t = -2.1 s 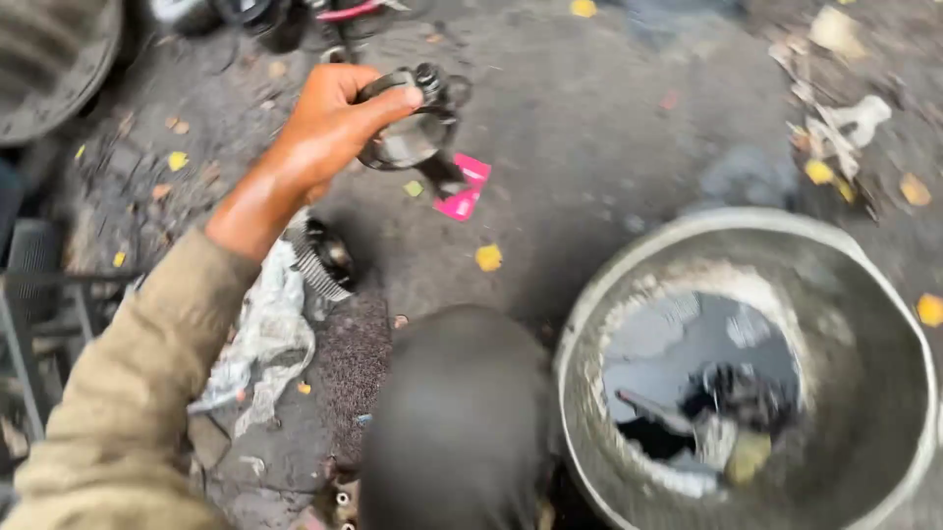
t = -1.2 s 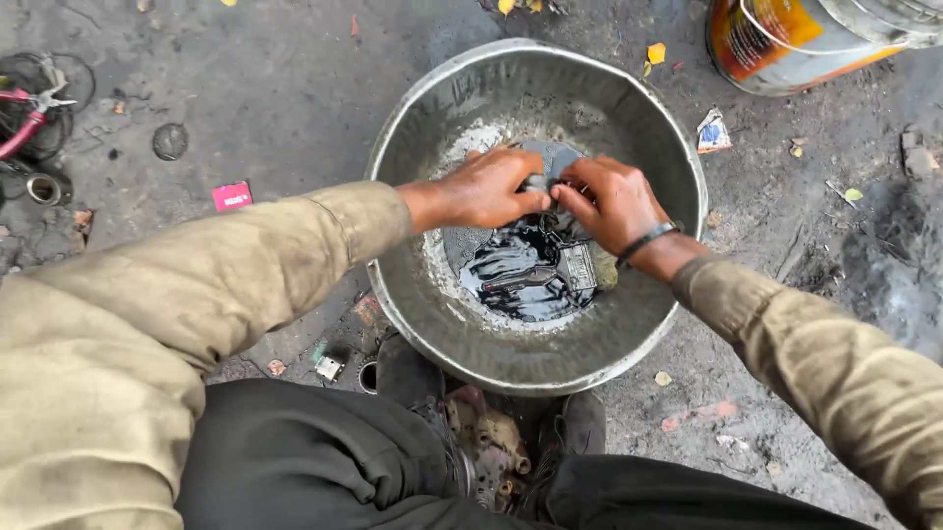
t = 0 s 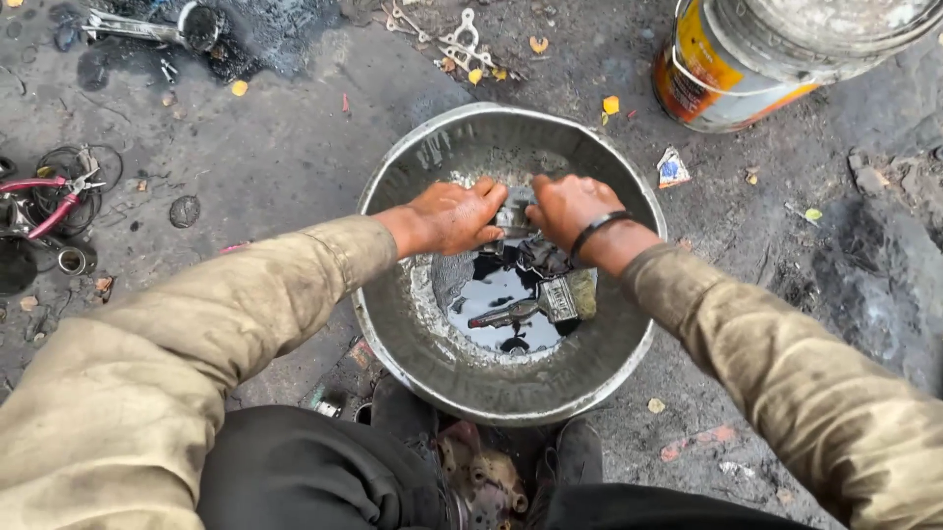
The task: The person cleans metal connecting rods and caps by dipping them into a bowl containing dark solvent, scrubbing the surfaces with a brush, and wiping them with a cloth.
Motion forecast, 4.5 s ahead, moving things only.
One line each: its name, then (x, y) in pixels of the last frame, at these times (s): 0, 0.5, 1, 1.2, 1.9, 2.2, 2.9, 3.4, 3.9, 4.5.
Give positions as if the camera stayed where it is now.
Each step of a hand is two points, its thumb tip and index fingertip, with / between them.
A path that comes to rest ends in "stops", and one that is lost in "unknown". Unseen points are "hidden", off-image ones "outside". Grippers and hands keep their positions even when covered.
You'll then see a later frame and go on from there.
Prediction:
metal connecting rod: (510, 225) (503, 218) (500, 203) (505, 219) (504, 232) stops
curved metal rod cap: (520, 199) (522, 195) (506, 176) (519, 189) (521, 203) stops
left hand: (498, 234)/(488, 202) (502, 217)/(488, 187) (494, 212)/(495, 171) (501, 217)/(497, 185) (502, 234)/(499, 201) (502, 230)/(496, 200) (504, 239)/(506, 205) (500, 232)/(497, 200) stops
right hand: (532, 212)/(540, 195) (545, 195)/(526, 183) (518, 183)/(524, 168) (531, 201)/(528, 175) (529, 210)/(530, 188) (530, 209)/(536, 186) (533, 216)/(530, 189) (535, 212)/(539, 190) (533, 219)/(528, 191) (538, 221)/(530, 190)

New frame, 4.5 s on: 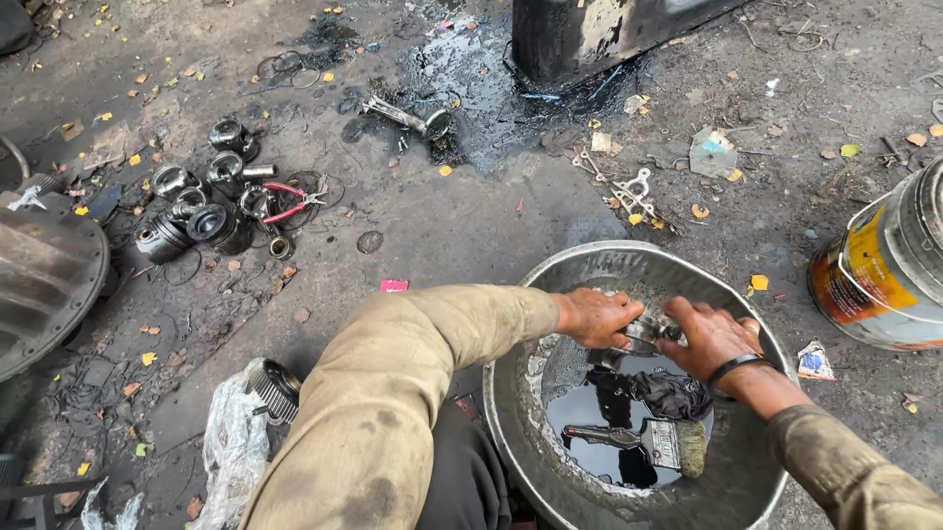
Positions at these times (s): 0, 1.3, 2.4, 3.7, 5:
curved metal rod cap: (657, 325) (657, 323) (639, 319) (656, 333) (653, 331)
left hand: (629, 345)/(632, 318) (630, 344)/(632, 318) (619, 308)/(620, 298) (635, 316)/(636, 309) (639, 332)/(640, 310)
right hand: (670, 345)/(669, 316) (670, 340)/(669, 315) (639, 337)/(655, 319) (655, 354)/(672, 330) (657, 353)/(671, 330)

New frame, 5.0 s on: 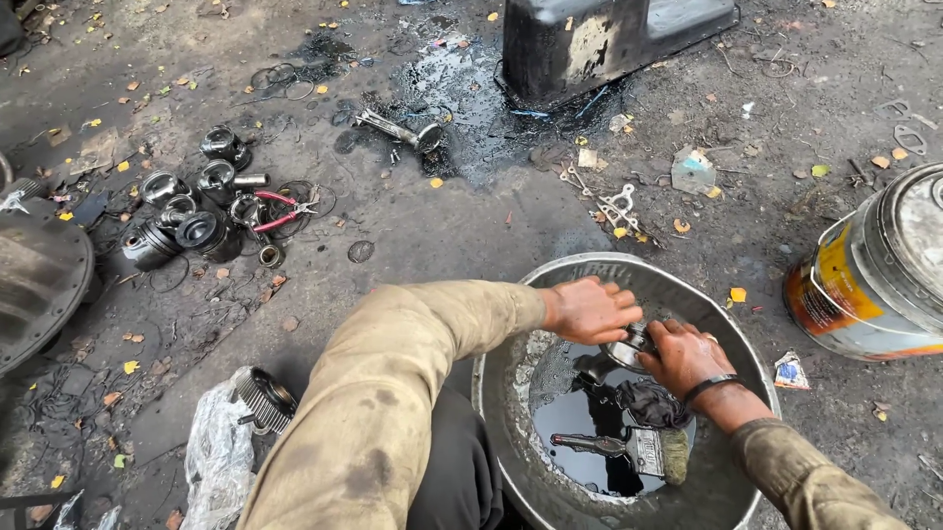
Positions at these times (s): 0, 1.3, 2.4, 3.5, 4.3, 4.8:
metal connecting rod: (613, 361) (609, 355) (612, 355) (611, 355) (634, 366) hidden
right hand: (639, 358)/(653, 337) (634, 353)/(646, 331) (636, 353)/(648, 334) (633, 355)/(644, 330) (658, 367)/(665, 351) outside

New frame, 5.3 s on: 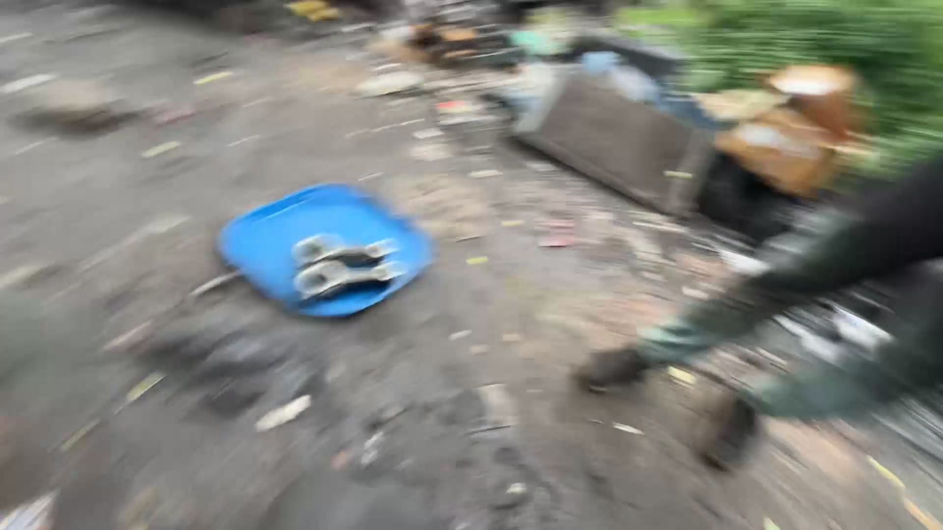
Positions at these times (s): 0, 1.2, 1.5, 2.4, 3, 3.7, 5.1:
left hand: (127, 499)/(114, 493) outside outside outside outside outside outside
right hand: (306, 456)/(299, 442) outside outside outside outside outside outside

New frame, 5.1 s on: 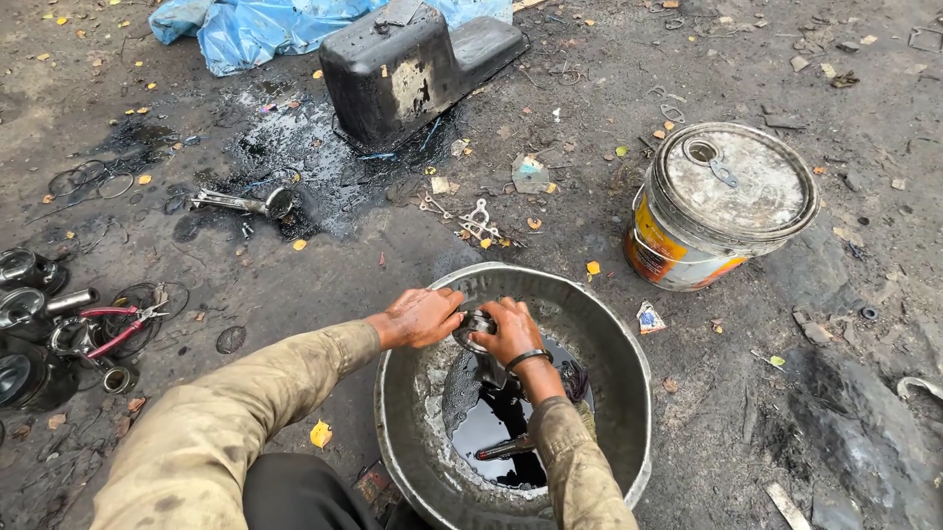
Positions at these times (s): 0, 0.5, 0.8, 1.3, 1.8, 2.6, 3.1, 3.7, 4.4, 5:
metal connecting rod: (480, 350) (479, 349) (478, 349) (475, 350) (474, 349) (478, 345) (450, 332) (459, 325) (460, 325) (479, 341)
curved metal rod cap: (477, 322) (475, 321) (474, 321) (474, 324) (472, 324) (475, 319) (468, 330) (479, 324) (479, 322) (549, 301)
left hand: (462, 316)/(450, 306) (456, 320)/(449, 307) (461, 318)/(447, 305) (460, 316)/(444, 310) (461, 308)/(444, 303) (466, 301)/(441, 304) (456, 354)/(455, 326) (472, 342)/(468, 321) (471, 344)/(468, 328) (461, 329)/(453, 321)
right hand: (471, 340)/(482, 313) (469, 339)/(479, 312) (467, 339)/(478, 310) (467, 340)/(478, 311) (467, 340)/(476, 312) (468, 336)/(479, 310) (466, 349)/(472, 321) (476, 339)/(484, 314) (471, 336)/(485, 317) (542, 315)/(562, 308)

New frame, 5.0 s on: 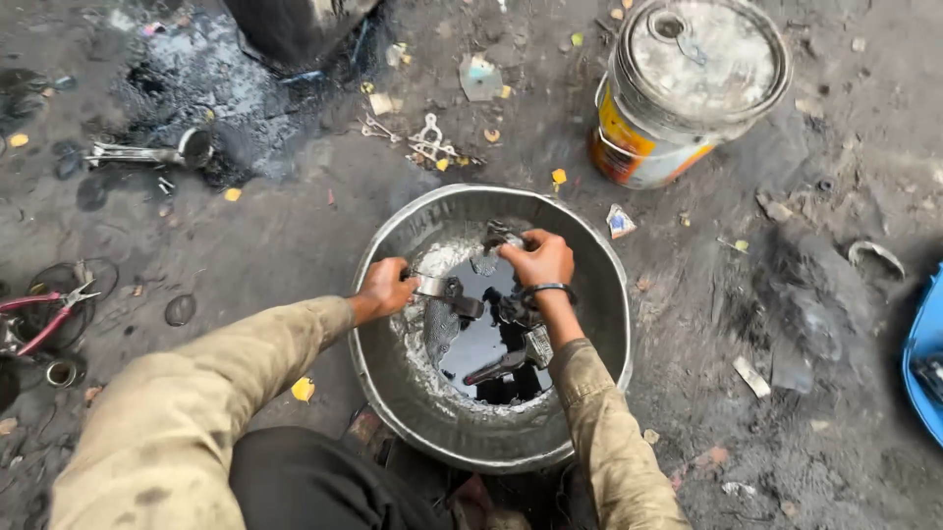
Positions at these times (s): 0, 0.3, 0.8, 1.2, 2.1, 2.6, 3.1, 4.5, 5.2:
metal connecting rod: (439, 290) (444, 293) (454, 288) (456, 279) (469, 273) (462, 257) (455, 266) (456, 260) (480, 257)
curved metal rod cap: (505, 238) (510, 307) (461, 370) (452, 368) (466, 361) stops
paintbrush with dark red handle: (516, 361) (516, 361) (516, 361) (516, 361) (529, 320) (478, 244) (487, 277) (498, 283) (498, 183)
left hand: (418, 281)/(408, 273) (425, 276)/(410, 267) (437, 273)/(420, 272) (436, 272)/(418, 278) (451, 263)/(438, 263) (451, 251)/(444, 252) (440, 246)/(437, 250) (434, 232)/(441, 249) (458, 240)/(460, 235)
right hand: (500, 254)/(520, 243) (507, 320)/(523, 309) (471, 375)/(487, 373) (466, 373)/(475, 375) (527, 337)/(533, 323) (476, 262)/(484, 247) (476, 287)/(483, 270) (503, 314)/(507, 297) (511, 218)/(516, 205)

